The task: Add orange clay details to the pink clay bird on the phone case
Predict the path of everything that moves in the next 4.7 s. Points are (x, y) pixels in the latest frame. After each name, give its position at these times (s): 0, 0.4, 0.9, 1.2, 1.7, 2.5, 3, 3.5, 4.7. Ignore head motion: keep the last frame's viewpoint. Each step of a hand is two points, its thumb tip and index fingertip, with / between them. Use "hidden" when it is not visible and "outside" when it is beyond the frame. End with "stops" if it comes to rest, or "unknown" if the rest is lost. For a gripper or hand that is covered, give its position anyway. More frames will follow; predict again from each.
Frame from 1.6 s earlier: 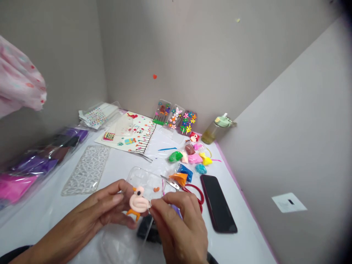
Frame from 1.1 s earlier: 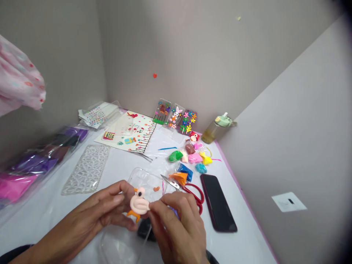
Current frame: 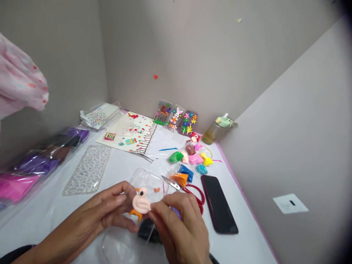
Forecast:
clear phone case with pink clay bird: (132, 224) (133, 222) (137, 215) (136, 217) (134, 214) (133, 214) (134, 214) (137, 217) (126, 195)
left hand: (130, 193)/(138, 199) (129, 194)/(137, 197) (132, 193)/(136, 208) (132, 193)/(135, 209) (130, 192)/(137, 203) (126, 187)/(134, 182) (131, 192)/(138, 196) (131, 194)/(139, 200) (117, 188)/(123, 171)
right hand: (158, 209)/(153, 208) (158, 209)/(154, 209) (158, 202)/(157, 205) (158, 204)/(154, 206) (164, 204)/(162, 199) (169, 198)/(163, 200) (164, 199)/(157, 199) (163, 203)/(155, 204) (171, 204)/(166, 202)

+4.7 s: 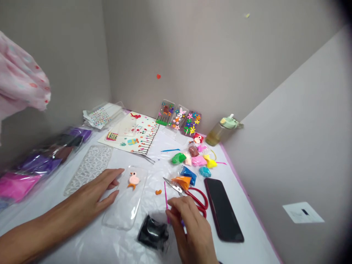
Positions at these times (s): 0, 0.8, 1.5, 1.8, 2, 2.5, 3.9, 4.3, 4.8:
small orange clay piece: (158, 192) (149, 201) (142, 196) (144, 200) (143, 197) (146, 205) hidden hidden hidden
bag of orange clay: (182, 182) (182, 182) (178, 182) (153, 211) (152, 214) (153, 217) (149, 262) (146, 239) (146, 226)
left hand: (118, 189)/(124, 172) (133, 204)/(140, 195) (143, 196)/(145, 191) (141, 202)/(149, 195) (137, 201)/(146, 201) (143, 208)/(144, 213) (141, 248)/(137, 256) (132, 220)/(140, 199) (139, 229)/(128, 232)
right hand: (173, 210)/(167, 207) (150, 202)/(149, 203) (177, 183)/(175, 174) (157, 202)/(155, 188) (155, 205)/(154, 196) (154, 208)/(153, 204) (152, 225)/(146, 240) (143, 248)/(134, 218) (123, 263)/(138, 214)

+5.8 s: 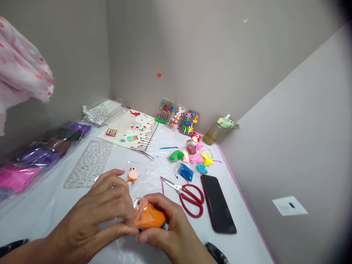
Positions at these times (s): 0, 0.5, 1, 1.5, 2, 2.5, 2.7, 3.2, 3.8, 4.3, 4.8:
bag of orange clay: (149, 216) (152, 209) (150, 207) (143, 213) (139, 217) (135, 226) (135, 218) (133, 220) (131, 220) (132, 213) (135, 209)
left hand: (140, 227)/(128, 231) (137, 211)/(141, 215) (139, 212)/(135, 192) (141, 211)/(140, 199) (135, 208)/(136, 203) (142, 214)/(141, 197) (144, 225)/(146, 204) (147, 227)/(142, 225) (142, 222)/(148, 214) (144, 212)/(145, 212) (144, 211)/(142, 203)
right hand: (127, 242)/(137, 213) (132, 229)/(140, 208) (129, 228)/(142, 204) (144, 206)/(144, 204) (151, 207)/(147, 211) (148, 211)/(144, 212) (147, 211)/(145, 218) (143, 216)/(138, 207) (142, 222)/(135, 205) (151, 209)/(145, 213) (148, 206)/(148, 218)

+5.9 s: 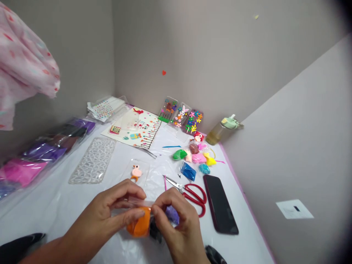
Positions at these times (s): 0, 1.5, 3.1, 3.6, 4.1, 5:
bag of orange clay: (139, 220) (167, 163) stops
bag of brown clay: (194, 148) (194, 148) (194, 148) (194, 148) (193, 148) (161, 183)
left hand: (145, 204)/(143, 205) (121, 147)/(121, 138) unknown
right hand: (155, 205)/(155, 219) (184, 169)/(181, 167) unknown

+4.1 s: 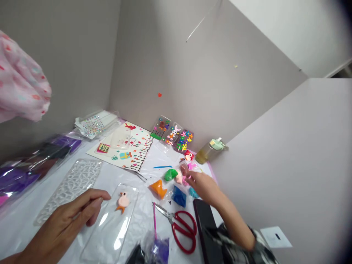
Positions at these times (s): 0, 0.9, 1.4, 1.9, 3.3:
bag of brown clay: (184, 169) (154, 225) (177, 185) (183, 171) (183, 171)
bag of green clay: (171, 175) (171, 175) (171, 175) (170, 175) (125, 255)
right hand: (187, 179)/(186, 181) (158, 229)/(157, 209) (177, 188)/(173, 184) (174, 183)/(167, 178) (139, 257)/outside

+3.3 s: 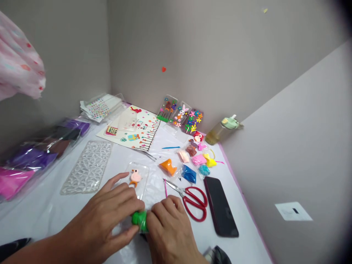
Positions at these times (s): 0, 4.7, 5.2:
bag of green clay: (140, 220) (174, 182) (174, 182)

